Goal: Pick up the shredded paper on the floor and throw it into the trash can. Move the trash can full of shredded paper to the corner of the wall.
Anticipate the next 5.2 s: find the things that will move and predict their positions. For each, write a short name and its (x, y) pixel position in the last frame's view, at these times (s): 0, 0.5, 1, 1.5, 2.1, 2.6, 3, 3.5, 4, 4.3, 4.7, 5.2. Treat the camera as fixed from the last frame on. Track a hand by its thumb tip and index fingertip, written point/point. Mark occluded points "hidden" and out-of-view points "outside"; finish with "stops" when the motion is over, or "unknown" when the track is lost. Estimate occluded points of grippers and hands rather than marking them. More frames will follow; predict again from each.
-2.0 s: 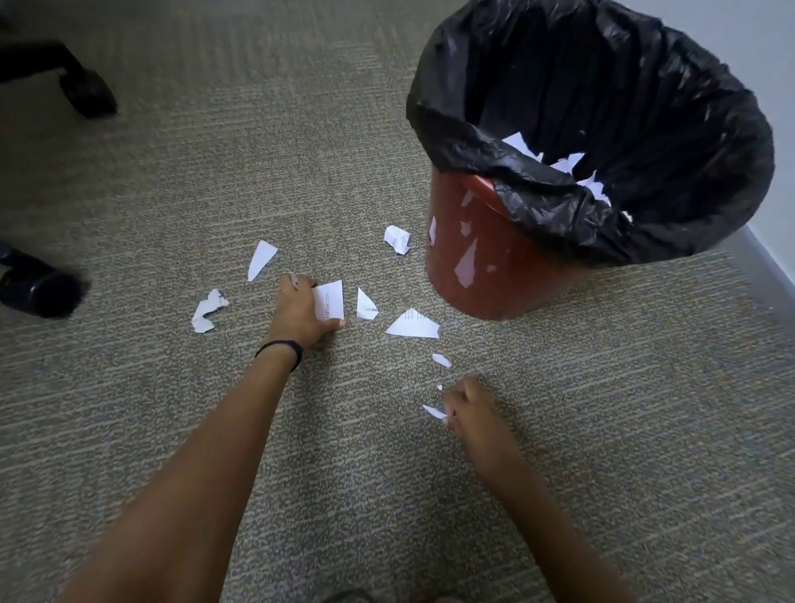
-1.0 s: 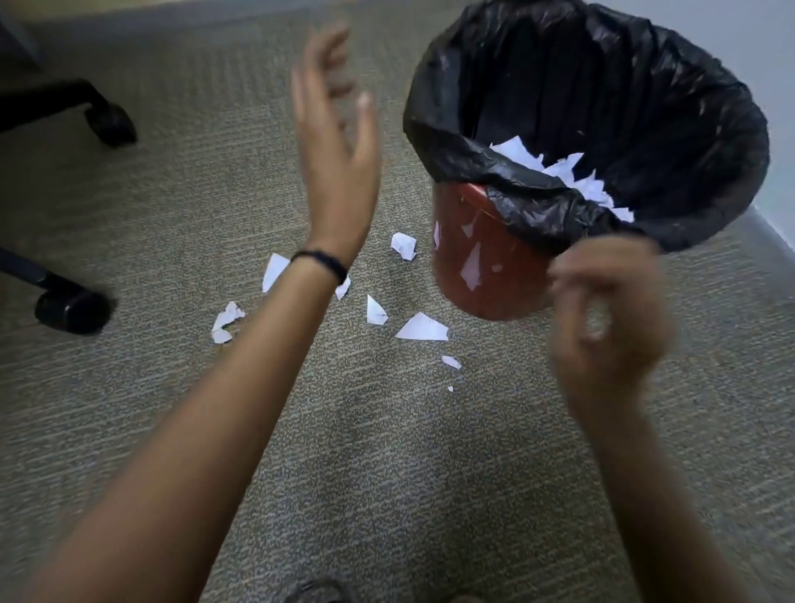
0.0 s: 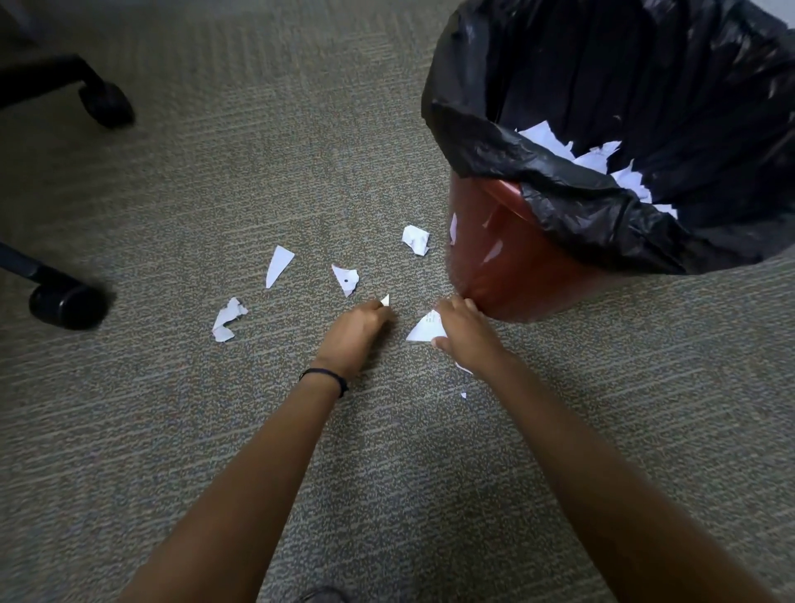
small triangular paper scrap: (385, 302) (410, 142) hidden hidden hidden hidden hidden hidden hidden hidden hidden hidden
large triangular paper scrap: (427, 328) (445, 376) (504, 271) hidden hidden hidden hidden hidden hidden hidden hidden hidden
curved crumpled paper scrap: (226, 318) (226, 318) (226, 318) (226, 318) (241, 293) hidden hidden hidden hidden hidden hidden hidden
long pointed paper scrap: (278, 264) (278, 264) (278, 264) (278, 264) (278, 264) (281, 264) outside hidden hidden hidden hidden hidden
crumpled paper wad: (416, 240) (416, 240) (416, 240) (416, 240) (392, 240) hidden hidden hidden hidden hidden hidden hidden
paper scrap with a hole: (345, 280) (345, 280) (345, 280) (345, 280) (345, 280) (428, 218) outside hidden hidden hidden hidden hidden
left hand: (377, 321)/(393, 311) (379, 143)/(390, 139) (500, 38)/outside (252, 327)/(206, 297) (220, 310)/(232, 264) (265, 295)/(278, 265) (344, 16)/outside (543, 137)/(558, 120) (519, 129)/(533, 148) (519, 134)/(530, 153) stops
right hand: (433, 336)/(437, 308) (463, 368)/(460, 366) (506, 254)/(499, 252) (457, 196)/(421, 184) (353, 272)/(368, 239) (370, 299)/(350, 293) (533, 50)/(503, 25) (510, 354)/(502, 341) (467, 400)/(467, 395) (477, 393)/(458, 382) (481, 407)/(477, 414) outside

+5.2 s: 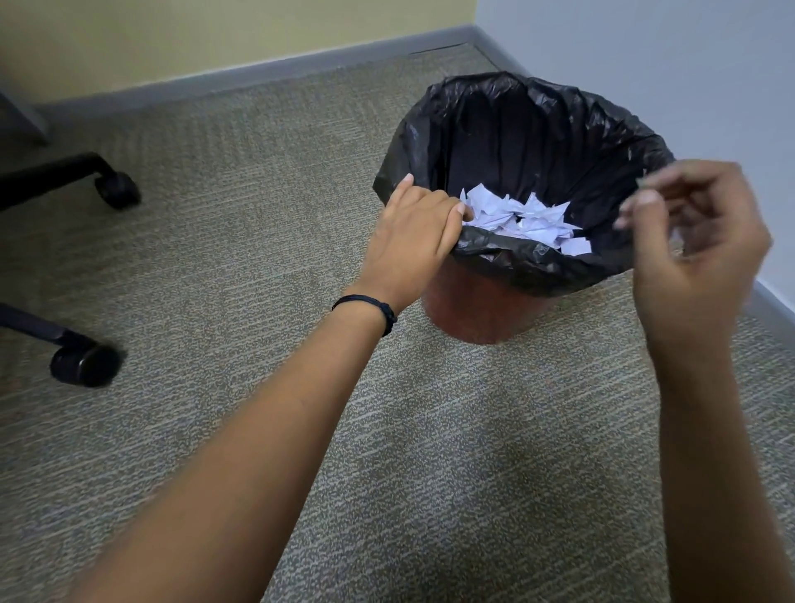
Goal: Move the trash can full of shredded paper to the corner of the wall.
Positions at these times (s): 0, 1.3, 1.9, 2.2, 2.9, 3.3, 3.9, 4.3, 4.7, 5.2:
red trash can with black liner: (524, 206) (518, 203) outside hidden hidden hidden hidden hidden outside outside
left hand: (453, 199)/(466, 211) (454, 156)/(420, 133) unknown
right hand: (636, 197)/(627, 182) (658, 214)/(686, 202) unknown

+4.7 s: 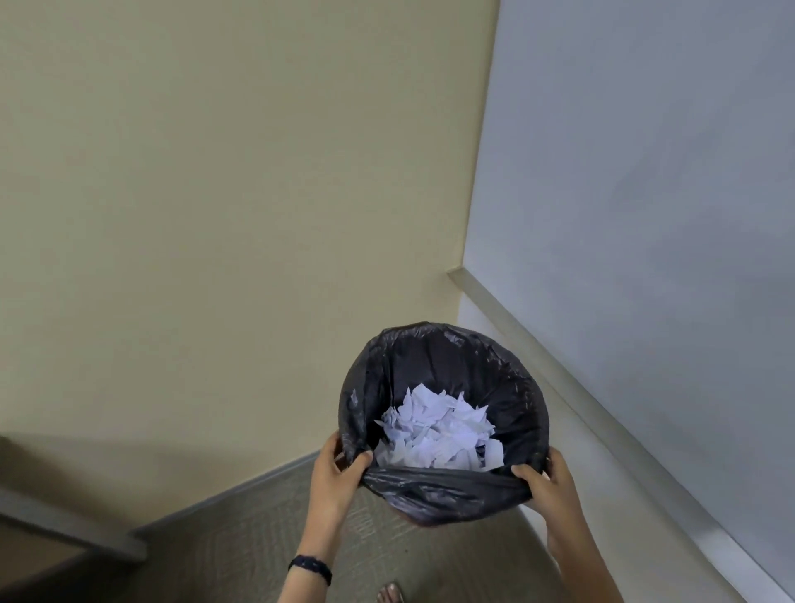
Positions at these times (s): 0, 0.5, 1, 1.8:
red trash can with black liner: (443, 423) (431, 405) (438, 422) (440, 411)
left hand: (370, 455)/(361, 431) (389, 418)/(381, 408) (407, 431)/(402, 424) (404, 420)/(400, 409)
right hand: (512, 468)/(522, 447) (469, 432)/(482, 426) (466, 446)/(475, 441) (470, 427)/(480, 422)

